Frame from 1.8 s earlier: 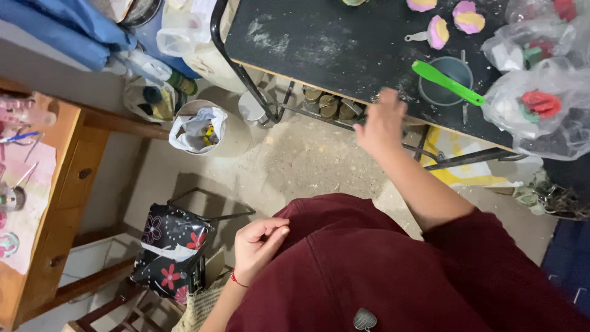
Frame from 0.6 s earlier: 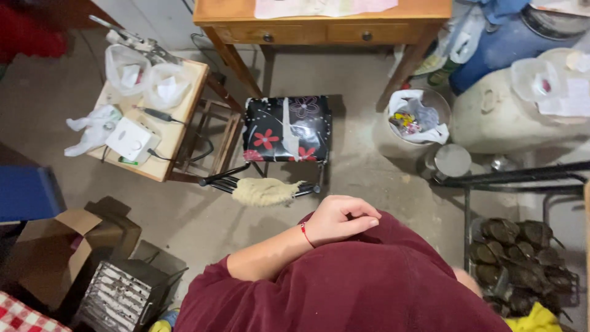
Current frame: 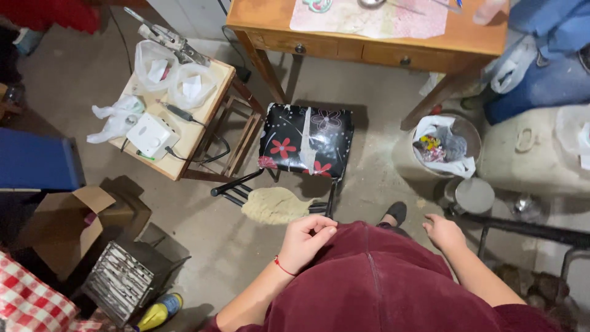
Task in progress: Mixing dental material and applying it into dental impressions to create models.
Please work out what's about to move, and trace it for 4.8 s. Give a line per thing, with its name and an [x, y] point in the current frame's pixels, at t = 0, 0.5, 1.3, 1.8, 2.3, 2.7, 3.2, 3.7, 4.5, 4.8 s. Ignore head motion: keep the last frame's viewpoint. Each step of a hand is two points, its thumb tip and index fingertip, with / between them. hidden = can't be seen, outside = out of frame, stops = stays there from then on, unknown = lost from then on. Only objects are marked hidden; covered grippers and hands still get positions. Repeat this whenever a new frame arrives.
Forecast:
left hand: [334, 230]/[335, 225] [416, 157]/[418, 152] [313, 41]/[313, 40] [255, 6]/outside [250, 7]/outside outside outside outside outside outside
right hand: [426, 225]/[428, 217] [457, 151]/[469, 165] [451, 75]/[459, 90] [454, 51]/[455, 50] [468, 68]/[470, 70] [464, 65]/[467, 67] [463, 64]/[465, 68] [326, 9]/[320, 8] outside outside

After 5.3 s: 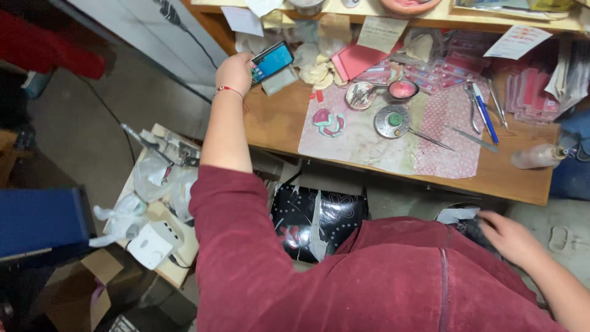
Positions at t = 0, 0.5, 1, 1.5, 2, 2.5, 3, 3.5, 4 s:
black smartphone: [267, 64] [284, 63] [381, 93] hidden hidden hidden hidden hidden hidden
left hand: [247, 66]/[251, 70] [260, 60]/[258, 50] [478, 250]/[484, 242] outside outside outside outside outside outside

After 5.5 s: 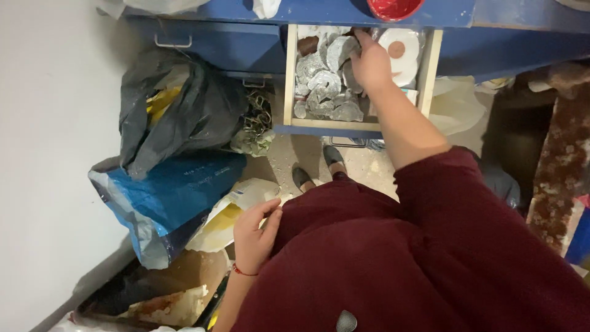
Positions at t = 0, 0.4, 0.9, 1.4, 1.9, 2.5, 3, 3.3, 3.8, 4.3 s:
gray dental impression tray: [341, 52] [342, 49] [308, 176] [277, 216] outside outside outside outside outside outside
red mixing bowl: [395, 4] [395, 4] [395, 4] [331, 85] [264, 308] outside outside outside stops
left hand: [278, 212]/[280, 204] [284, 205]/[285, 196] [301, 168]/[303, 156] [277, 224]/[263, 214] outside outside outside outside outside outside
right hand: [353, 53]/[355, 33] [355, 49]/[361, 61] [337, 112]/[349, 105] [347, 119]/[351, 114] [291, 325]/[282, 319] outside outside outside outside outside

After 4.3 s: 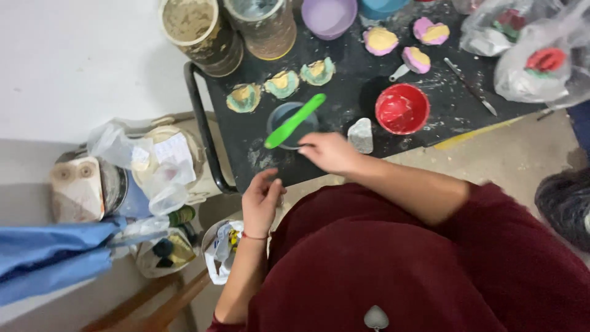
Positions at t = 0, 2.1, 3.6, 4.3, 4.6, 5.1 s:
gray-blue plastic cup: [292, 125] [279, 123] stops
green spatula: [295, 121] [280, 119] stops
white and red powder bag: outside outside outside [453, 75] [491, 128] [508, 119]
left hand: [278, 183]/[278, 171] [386, 149]/[383, 129] outside [542, 56]/[502, 84] [445, 179]/[472, 159] [484, 161]/[495, 143]
right hand: [302, 148]/[300, 144] outside [559, 138]/[555, 134] [501, 155]/[418, 123] [509, 187]/[468, 165] [538, 179]/[493, 158]

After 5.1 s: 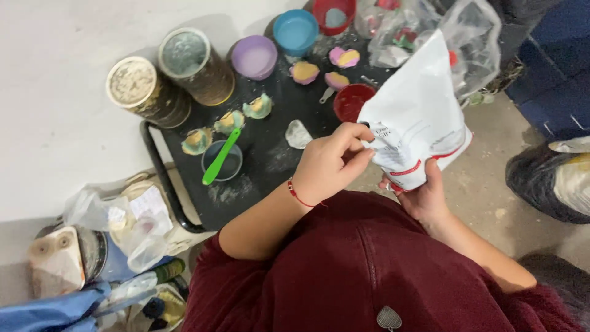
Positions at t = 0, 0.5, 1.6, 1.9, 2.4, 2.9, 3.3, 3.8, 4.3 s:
red mixing bowl: [355, 103] [355, 103] [355, 103] [358, 92] [348, 108] [343, 114] stops
white and red powder bag: [417, 115] [440, 94] [446, 77] [433, 80] [444, 84] [404, 92] [399, 88] [396, 86] [391, 84]
left hand: [368, 154]/[368, 137] [404, 151]/[384, 137] [389, 115]/[385, 122] [379, 120]/[375, 123] [335, 114]/[327, 102] [340, 102]/[338, 84] [333, 98]/[326, 104] [331, 98]/[327, 102] [327, 100]/[322, 105]
right hand: [434, 160]/[401, 150] [463, 133]/[429, 128] [476, 109]/[448, 103] [475, 110]/[445, 104] [478, 107]/[452, 107] [433, 108]/[438, 88] [431, 101]/[438, 79] [429, 96]/[435, 71] [427, 94]/[434, 68]

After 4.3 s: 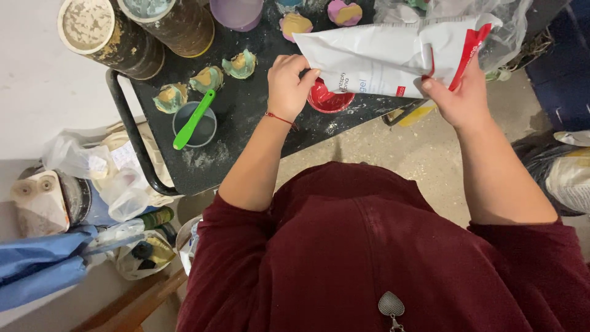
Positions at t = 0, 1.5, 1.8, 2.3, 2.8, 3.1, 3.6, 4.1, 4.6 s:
white and red powder bag: [391, 60] [390, 52] [389, 50] [385, 50] [405, 47] [424, 43] [445, 46] [439, 48] [412, 46]
left hand: [316, 70]/[309, 77] [312, 66]/[306, 73] [310, 63]/[304, 72] [308, 64]/[301, 74] [320, 54]/[320, 56] [330, 49]/[329, 26] [335, 108]/[312, 89] [322, 99]/[311, 80] [310, 58]/[314, 33]
right hand: [426, 81]/[442, 48] [427, 71]/[438, 39] [425, 69]/[436, 41] [424, 69]/[432, 44] [434, 72]/[442, 44] [452, 82]/[424, 78] [466, 87]/[423, 95] [466, 84]/[424, 93] [443, 74]/[448, 50]

